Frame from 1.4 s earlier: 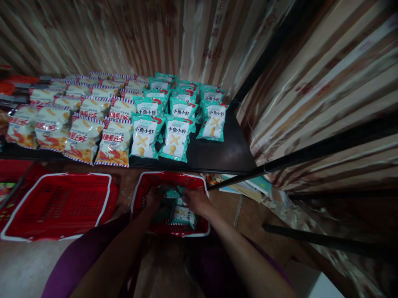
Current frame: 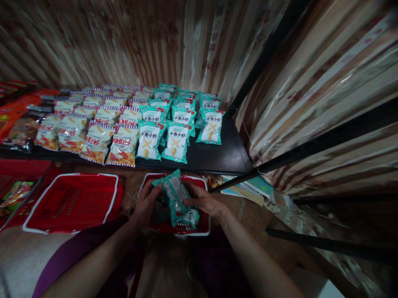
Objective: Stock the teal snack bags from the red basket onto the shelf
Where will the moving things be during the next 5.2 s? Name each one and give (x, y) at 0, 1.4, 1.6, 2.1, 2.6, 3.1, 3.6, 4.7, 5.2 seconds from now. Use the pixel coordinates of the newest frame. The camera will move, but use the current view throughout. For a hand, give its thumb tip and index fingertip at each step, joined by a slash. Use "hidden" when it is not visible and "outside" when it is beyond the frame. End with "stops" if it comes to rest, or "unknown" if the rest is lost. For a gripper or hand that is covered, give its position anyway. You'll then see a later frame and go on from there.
teal snack bag: (175, 194) (174, 204) (171, 196) (177, 199) (180, 207) (177, 199) (175, 199) (176, 193) (174, 191)
left hand: (160, 185)/(162, 184) (158, 191)/(157, 194) (157, 197)/(155, 198) (174, 220)/(172, 221) (173, 191)/(175, 192) (169, 184)/(170, 185) (168, 183)/(169, 187) (174, 192)/(173, 190) unknown
right hand: (185, 204)/(176, 183) (179, 196)/(174, 193) (189, 177)/(177, 184) (182, 188)/(185, 185) (181, 190)/(183, 184) (182, 191)/(181, 184) (177, 204)/(176, 197) (180, 194)/(178, 192) (180, 200)/(180, 191)

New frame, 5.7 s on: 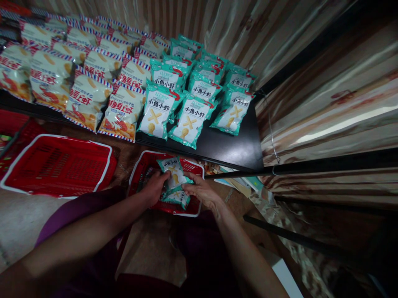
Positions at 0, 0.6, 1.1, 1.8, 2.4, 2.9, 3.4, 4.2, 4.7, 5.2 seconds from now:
teal snack bag: (175, 175) (176, 176) (176, 178) (175, 179) (178, 187) (184, 189) (180, 186) (175, 175) (173, 175) (174, 179)
left hand: (172, 171)/(171, 171) (173, 176)/(172, 173) (171, 176)/(172, 174) (178, 174)/(177, 171) (181, 188)/(184, 184) (185, 190)/(185, 182) (182, 186)/(183, 181) (175, 175)/(176, 174) (177, 180)/(173, 177) (178, 186)/(173, 180)
right hand: (181, 187)/(180, 175) (186, 174)/(184, 175) (182, 177)/(183, 174) (182, 174)/(184, 179) (187, 170)/(186, 168) (187, 172)/(189, 172) (190, 169)/(189, 166) (182, 182)/(183, 170) stops

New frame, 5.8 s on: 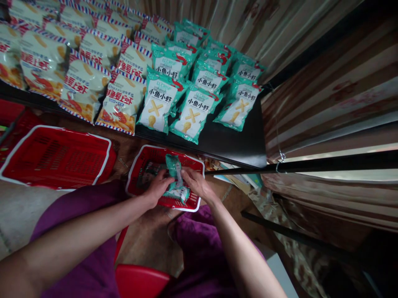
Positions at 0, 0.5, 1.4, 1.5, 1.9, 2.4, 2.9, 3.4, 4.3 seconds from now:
teal snack bag: (175, 172) (179, 172) (181, 183) (187, 188) (226, 168) (262, 116) (252, 109) (253, 113) (245, 111)
left hand: (176, 179)/(174, 172) (173, 174)/(174, 175) (171, 190)/(173, 182) (173, 193)/(177, 185) (202, 176)/(202, 163) (232, 141)/(234, 120) (223, 137)/(231, 116) (223, 141)/(234, 119) (227, 136)/(231, 111)
right hand: (182, 171)/(177, 172) (179, 181)/(180, 173) (184, 196)/(178, 182) (189, 202)/(181, 189) (226, 185)/(210, 169) (257, 128)/(253, 119) (251, 118)/(251, 112) (249, 124)/(249, 119) (246, 117)/(246, 110)

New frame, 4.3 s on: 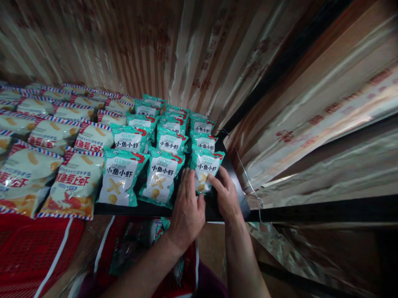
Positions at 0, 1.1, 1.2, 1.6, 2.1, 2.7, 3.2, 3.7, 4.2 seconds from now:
teal snack bag: (205, 171) (202, 168) (202, 168) (201, 166) (199, 165) (198, 167) (198, 167) (195, 168) (195, 168)
left hand: (198, 194)/(194, 170) (196, 189)/(193, 165) (195, 189)/(192, 165) (195, 190)/(197, 167) (195, 190)/(197, 167) (196, 192)/(201, 170) (198, 200)/(203, 176) (181, 227)/(192, 211) (161, 222)/(171, 205)
right hand: (209, 174)/(209, 164) (208, 171)/(208, 161) (207, 171)/(208, 161) (207, 171)/(210, 162) (204, 171)/(208, 160) (204, 172)/(210, 159) (222, 172)/(223, 161) (192, 185)/(182, 172) (183, 185)/(176, 172)

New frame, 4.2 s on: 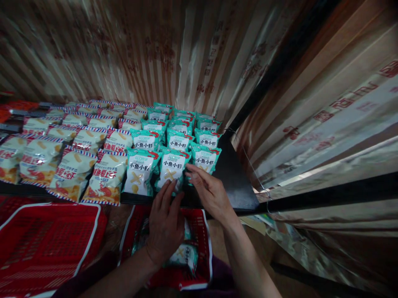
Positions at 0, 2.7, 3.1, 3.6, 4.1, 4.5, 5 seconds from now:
teal snack bag: (183, 256) (173, 244) (193, 267) (194, 245) (185, 219) (195, 237) (193, 238)
left hand: (175, 209)/(183, 194) (185, 293)/(186, 294) (154, 211)/(163, 205) (174, 213)/(175, 211) (166, 201)/(165, 205) (183, 213)/(184, 217) (183, 215)/(184, 210)
right hand: (192, 175)/(185, 166) (174, 248)/(174, 240) (202, 290)/(175, 241) (205, 254)/(185, 238) (220, 235)/(191, 216) (225, 254)/(196, 224) (205, 219)/(198, 216)

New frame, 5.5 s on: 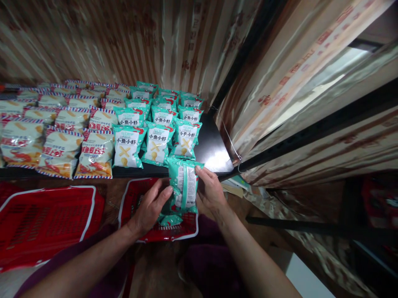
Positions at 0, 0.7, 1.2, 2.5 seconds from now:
teal snack bag: (184, 186) (172, 184) (162, 219) (183, 191)
left hand: (172, 186)/(177, 181) (148, 173)/(146, 170) (156, 183)/(162, 182) (180, 186)/(178, 178)
right hand: (194, 168)/(192, 172) (194, 179)/(192, 174) (190, 191)/(172, 184) (190, 178)/(188, 169)

